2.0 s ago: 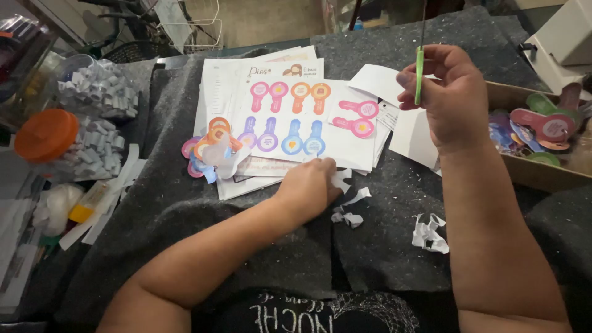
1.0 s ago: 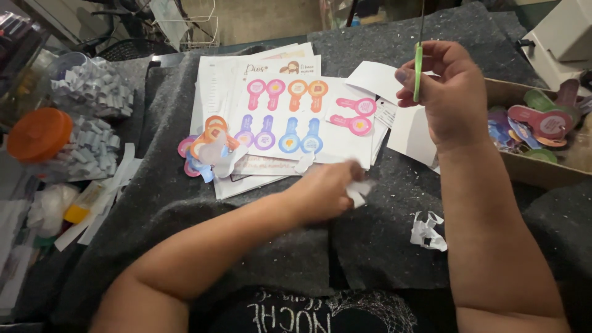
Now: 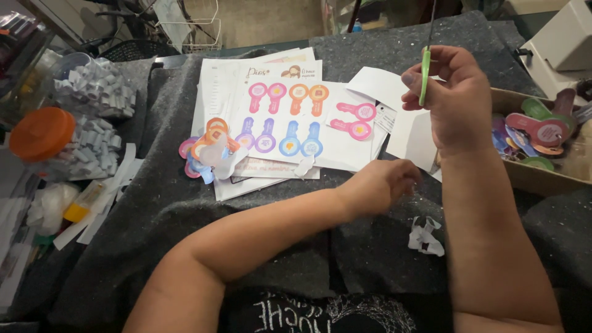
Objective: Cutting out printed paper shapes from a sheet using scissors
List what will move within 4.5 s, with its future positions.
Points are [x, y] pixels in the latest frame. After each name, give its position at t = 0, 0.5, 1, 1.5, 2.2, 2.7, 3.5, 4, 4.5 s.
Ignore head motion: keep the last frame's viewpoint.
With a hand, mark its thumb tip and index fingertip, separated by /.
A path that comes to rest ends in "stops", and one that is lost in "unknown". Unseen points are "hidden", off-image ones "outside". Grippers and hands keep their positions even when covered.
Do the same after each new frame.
green-handled scissors: [426, 54] [433, 50] [437, 50] [433, 50] [425, 52] [411, 65] [413, 60] [382, 90] [331, 113]
pink double-key paper cutout: [353, 120] [353, 120] [353, 120] [353, 120] [353, 120] [353, 120] [359, 123] [342, 113] [318, 136]
bunch of crumpled white paper scraps: [386, 191] [394, 203] [402, 214] stops
left hand: [410, 181]/[418, 182] [447, 212]/[437, 181] [305, 170]/[305, 161] [336, 163]/[342, 164] [288, 288]/[284, 284] [294, 294]/[295, 286] [359, 140]/[361, 105] [336, 106]/[336, 99] [317, 129]/[313, 128]
right hand: [405, 76]/[422, 57] [411, 72]/[428, 55] [414, 73]/[432, 53] [410, 72]/[429, 54] [404, 74]/[422, 57] [393, 80]/[409, 61] [396, 79]/[410, 63] [365, 100]/[385, 77] [330, 129]/[338, 104]

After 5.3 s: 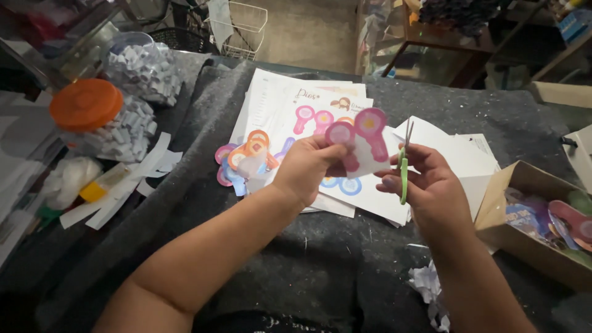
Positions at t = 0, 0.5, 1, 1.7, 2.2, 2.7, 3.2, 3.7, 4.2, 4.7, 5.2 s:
green-handled scissors: [404, 157] [408, 164] [443, 144] [392, 161] [391, 160] [392, 159] [392, 159] [391, 160] [391, 161] [389, 163] [386, 164]
pink double-key paper cutout: [358, 142] [371, 170] [364, 149] [361, 147] [360, 146] [361, 147] [361, 146] [358, 140] [356, 136] [354, 131] [351, 128]
left hand: [352, 148]/[351, 147] [362, 168]/[356, 175] [364, 158]/[364, 163] [367, 159]/[364, 158] [367, 156]/[365, 154] [369, 160]/[366, 156] [369, 157]/[366, 155] [365, 152]/[361, 152] [359, 144]/[355, 142] [352, 135]/[349, 139] [348, 132]/[346, 136]
right hand: [382, 183]/[402, 149] [395, 184]/[407, 152] [419, 162]/[431, 141] [379, 182]/[379, 160] [377, 182]/[380, 160] [375, 182]/[378, 163] [377, 178]/[380, 165] [377, 178]/[379, 167] [377, 181]/[381, 169] [374, 184]/[380, 173] [372, 189]/[378, 176]

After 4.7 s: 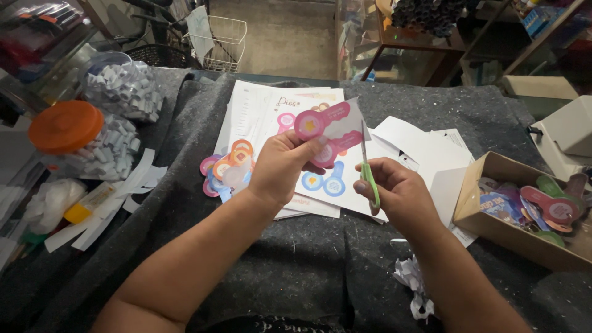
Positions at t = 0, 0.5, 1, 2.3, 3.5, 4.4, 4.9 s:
green-handled scissors: [364, 162] [362, 163] [366, 162] [372, 160] stops
pink double-key paper cutout: [328, 134] [325, 132] [333, 139] [340, 147] [339, 146] [344, 149] [341, 146]
left hand: [327, 138]/[326, 142] [323, 136]/[322, 139] [329, 145]/[328, 145] [337, 153]/[334, 151] [339, 150]/[336, 154] [337, 154]/[336, 154] [334, 151]/[332, 150]
right hand: [352, 183]/[357, 173] [351, 188]/[357, 175] [354, 187]/[359, 171] [357, 179]/[366, 165] [363, 181]/[367, 161] [366, 182]/[370, 166] [365, 184]/[370, 171]

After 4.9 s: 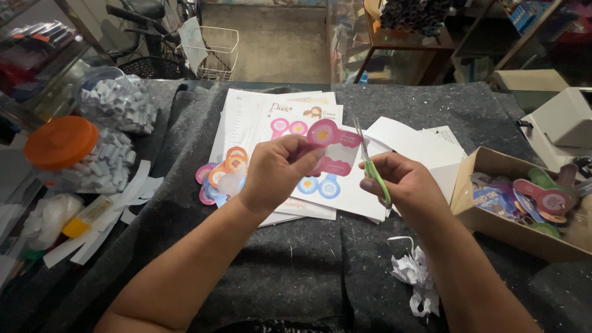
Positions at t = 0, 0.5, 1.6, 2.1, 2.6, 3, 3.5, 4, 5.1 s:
green-handled scissors: [366, 160] [365, 160] [384, 150] [379, 153] [348, 177] [349, 176] [347, 175] [346, 175] [345, 182]
pink double-key paper cutout: [331, 148] [326, 144] [348, 151] [324, 130] [325, 134] [322, 133] [321, 131] [321, 128] [338, 127]
left hand: [325, 153]/[323, 153] [316, 148]/[315, 145] [341, 177]/[345, 177] [324, 154]/[327, 156] [335, 159]/[339, 162] [335, 156]/[340, 158] [334, 154]/[337, 156] [330, 154]/[333, 155] [324, 149]/[323, 151]
right hand: [357, 184]/[362, 171] [358, 185]/[363, 172] [364, 169]/[388, 142] [363, 180]/[372, 150] [336, 208]/[336, 175] [338, 208]/[337, 178] [337, 206]/[338, 180] [338, 208]/[339, 186] [340, 213]/[341, 192]

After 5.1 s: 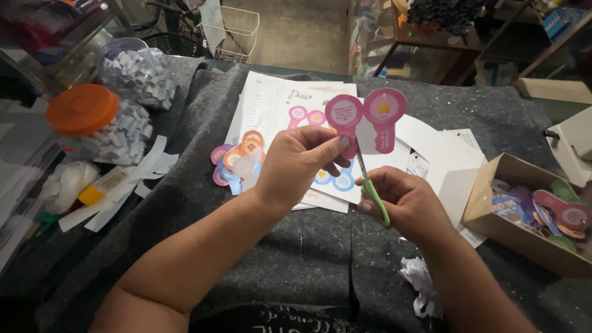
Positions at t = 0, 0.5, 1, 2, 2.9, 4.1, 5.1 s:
pink double-key paper cutout: [364, 118] [372, 128] [374, 130] [371, 126] [362, 123] [364, 133] [358, 126]
left hand: [348, 139]/[346, 142] [352, 145]/[348, 149] [352, 147]/[349, 152] [352, 144]/[348, 151] [354, 148]/[351, 152] [358, 160]/[356, 159] [358, 158]/[354, 157]
right hand: [356, 207]/[358, 186] [357, 211]/[356, 185] [356, 209]/[354, 181] [358, 204]/[356, 178] [357, 203]/[358, 179] [370, 213]/[364, 186] [366, 206]/[367, 182]

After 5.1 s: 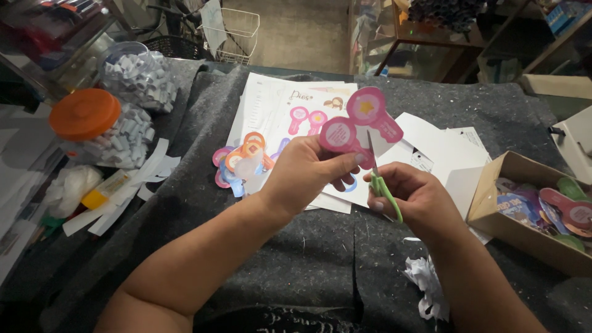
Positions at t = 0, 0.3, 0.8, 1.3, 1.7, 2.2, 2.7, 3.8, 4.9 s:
pink double-key paper cutout: [360, 127] [368, 125] [377, 132] [381, 138] [384, 145] [384, 150] [383, 146] [384, 145] [371, 134]
left hand: [360, 159]/[357, 158] [357, 151]/[356, 153] [356, 147]/[353, 148] [356, 147]/[352, 147] [359, 152]/[355, 154] [361, 154]/[355, 158] [360, 151]/[356, 159] [360, 159]/[358, 161] [365, 164]/[362, 169]

